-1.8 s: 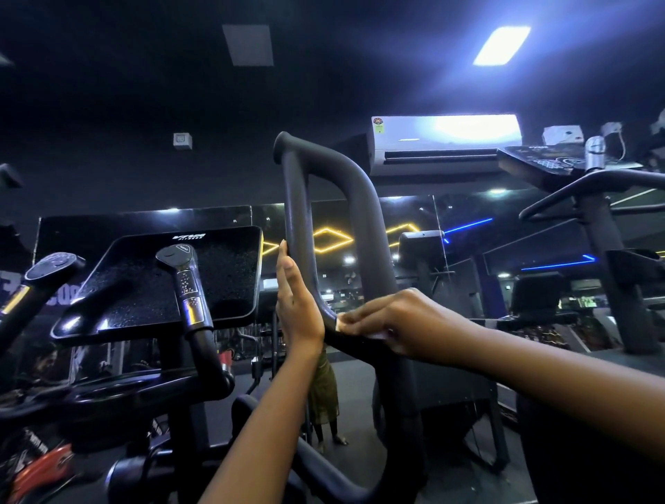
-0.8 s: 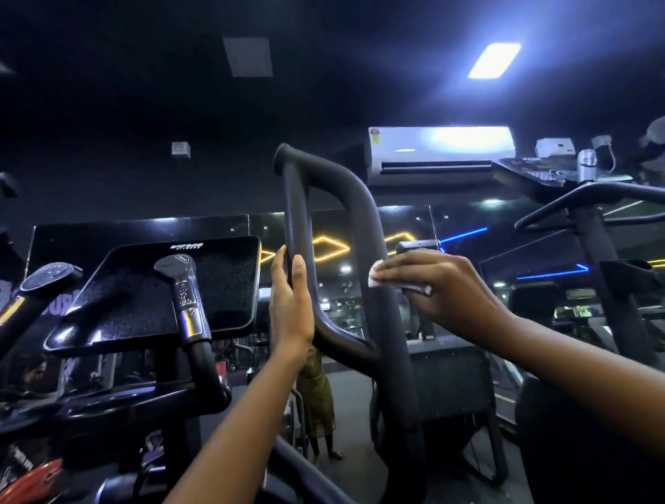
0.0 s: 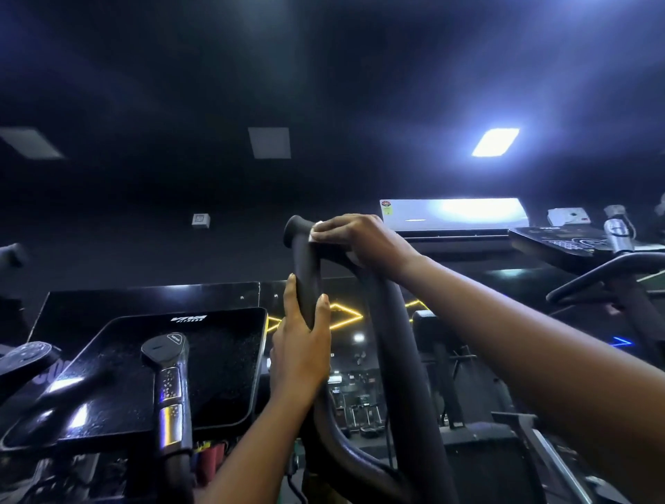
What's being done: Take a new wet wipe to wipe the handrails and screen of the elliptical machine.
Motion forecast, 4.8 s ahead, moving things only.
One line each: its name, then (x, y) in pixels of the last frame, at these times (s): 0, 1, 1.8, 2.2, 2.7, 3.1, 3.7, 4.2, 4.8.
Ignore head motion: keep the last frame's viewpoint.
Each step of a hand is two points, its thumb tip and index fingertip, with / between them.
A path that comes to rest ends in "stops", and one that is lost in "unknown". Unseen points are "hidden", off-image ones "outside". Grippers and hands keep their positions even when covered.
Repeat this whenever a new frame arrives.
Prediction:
white wet wipe: (314, 233) (351, 233) (400, 312) (390, 334) (431, 368) (434, 426) (432, 468) outside outside
left hand: (326, 295)/(292, 268) (323, 297)/(291, 269) (332, 340)/(292, 298) (333, 348)/(291, 306) (338, 370)/(290, 325) (346, 406)/(291, 355) (358, 410)/(292, 362) (360, 413)/(291, 364) (364, 411)/(291, 365)
right hand: (344, 246)/(317, 238) (372, 245)/(353, 234) (418, 324)/(393, 306) (405, 366)/(389, 353) (450, 378)/(422, 354) (449, 453)/(428, 404) (464, 501)/(432, 464) outside outside

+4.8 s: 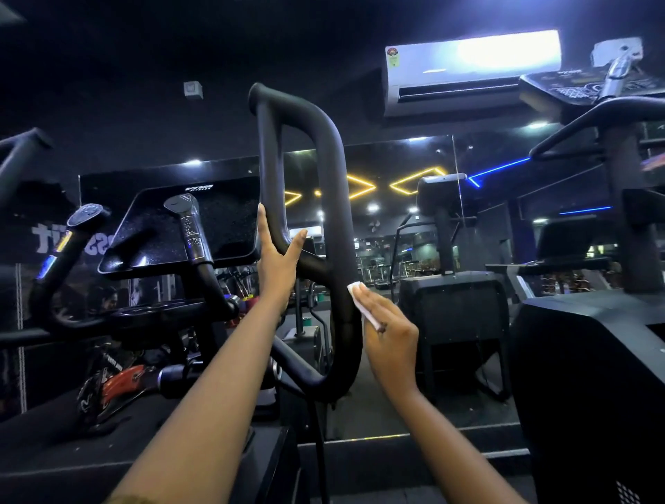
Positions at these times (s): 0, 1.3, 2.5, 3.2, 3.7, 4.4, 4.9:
white wet wipe: (362, 301) (218, 224) (185, 224) (176, 219) (193, 205) (178, 204) (196, 196)
left hand: (305, 228)/(258, 204) (191, 234)/(179, 226) (171, 239)/(184, 226) (166, 242)/(188, 231) (173, 221)/(171, 216) (191, 225)/(174, 212) (191, 224)/(174, 211)
right hand: (362, 316)/(362, 286) (222, 224)/(214, 213) (195, 241)/(181, 234) (189, 229)/(176, 227) (209, 209)/(189, 199) (196, 216)/(176, 205) (211, 199)/(188, 186)

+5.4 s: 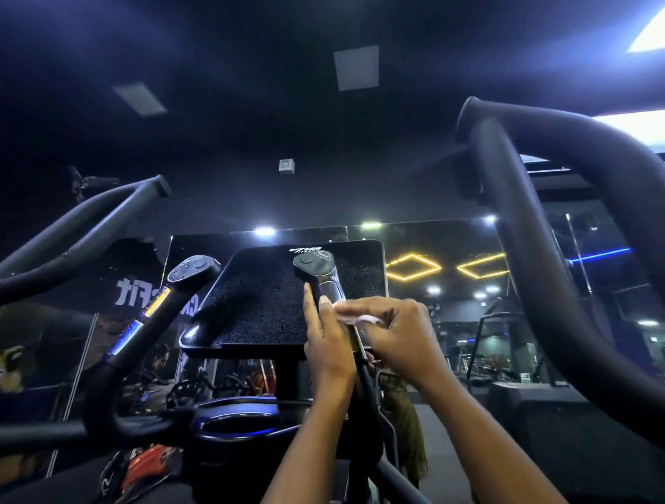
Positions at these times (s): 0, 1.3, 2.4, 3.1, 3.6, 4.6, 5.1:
white wet wipe: (354, 318) (364, 362) hidden hidden hidden hidden hidden
left hand: (323, 291)/(307, 276) (323, 300)/(315, 293) unknown
right hand: (357, 308)/(340, 292) (371, 384)/(349, 353) unknown

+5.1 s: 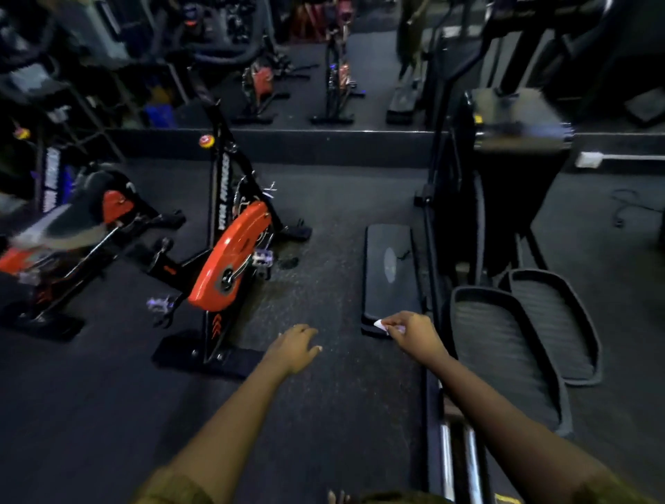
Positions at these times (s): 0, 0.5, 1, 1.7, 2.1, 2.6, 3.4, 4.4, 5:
white wet wipe: (383, 325) (408, 198) (431, 60) outside outside outside outside outside outside
left hand: (320, 344)/(315, 326) (361, 205)/(362, 198) (386, 88)/(390, 79) outside outside outside outside outside outside
right hand: (387, 328)/(382, 325) (407, 195)/(405, 193) (433, 62)/(432, 59) outside outside outside outside outside outside

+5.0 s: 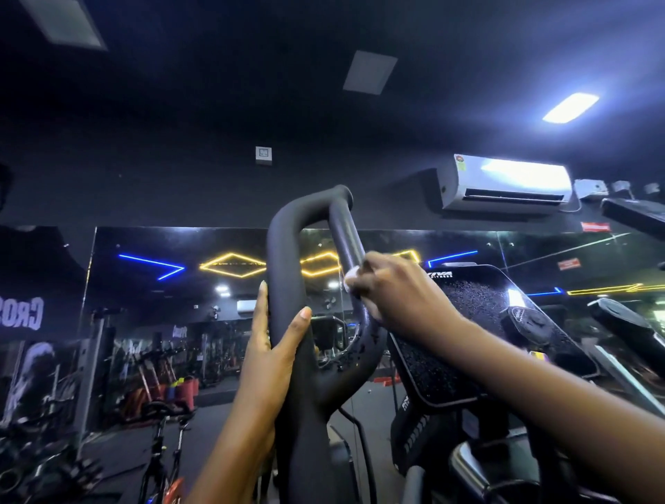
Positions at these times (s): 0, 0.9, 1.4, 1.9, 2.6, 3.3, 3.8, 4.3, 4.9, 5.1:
white wet wipe: (351, 279) (356, 363) (362, 328) (348, 343) (351, 234) (325, 189) (322, 178) (287, 200) (284, 254) (309, 212)
left hand: (316, 310)/(268, 270) (314, 322)/(273, 276) (315, 321)/(272, 274) (315, 319)/(273, 275) (292, 266)/(261, 237) (306, 218)/(273, 201) (298, 209)/(275, 201) (277, 213)/(257, 203) (283, 239)/(277, 234) (284, 244)/(280, 240)
right hand: (367, 296)/(353, 291) (349, 395)/(333, 366) (365, 319)/(350, 299) (366, 339)/(345, 316) (361, 240)/(350, 217) (338, 192)/(324, 189) (334, 187)/(317, 180) (301, 200)/(281, 193) (307, 257)/(279, 245) (313, 215)/(300, 209)

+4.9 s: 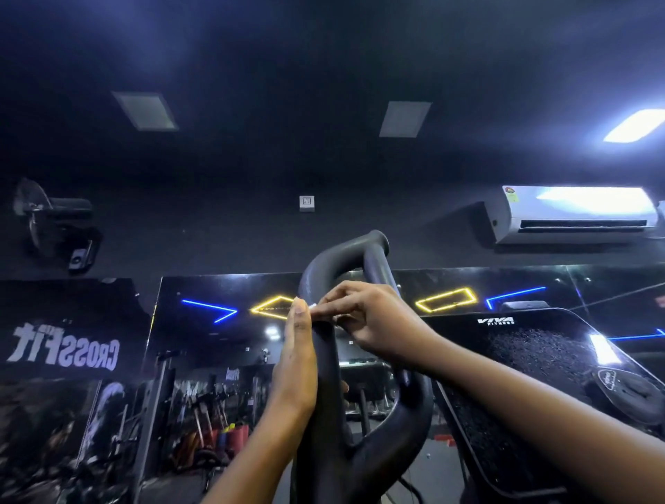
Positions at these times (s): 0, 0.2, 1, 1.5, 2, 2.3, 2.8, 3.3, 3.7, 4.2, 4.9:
white wet wipe: (314, 309) (341, 262) (332, 301) (317, 373) (314, 349) (307, 433) (366, 458) outside (368, 500) (415, 366) (398, 389)
left hand: (309, 295)/(309, 287) (311, 301)/(312, 292) (304, 296)/(310, 294) (289, 386)/(305, 342) (291, 405)/(317, 363) (279, 434)/(317, 378) (306, 428)/(302, 377) (320, 485)/(299, 414) (335, 478)/(299, 413) (351, 411)/(294, 348) (341, 397)/(297, 346)
right hand: (339, 311)/(309, 300) (345, 266)/(332, 259) (346, 300)/(328, 286) (341, 401)/(310, 377) (333, 361)/(308, 344) (328, 462)/(302, 451) outside/(364, 458) outside outside/(374, 482) (438, 387)/(420, 356) (418, 400)/(398, 370)

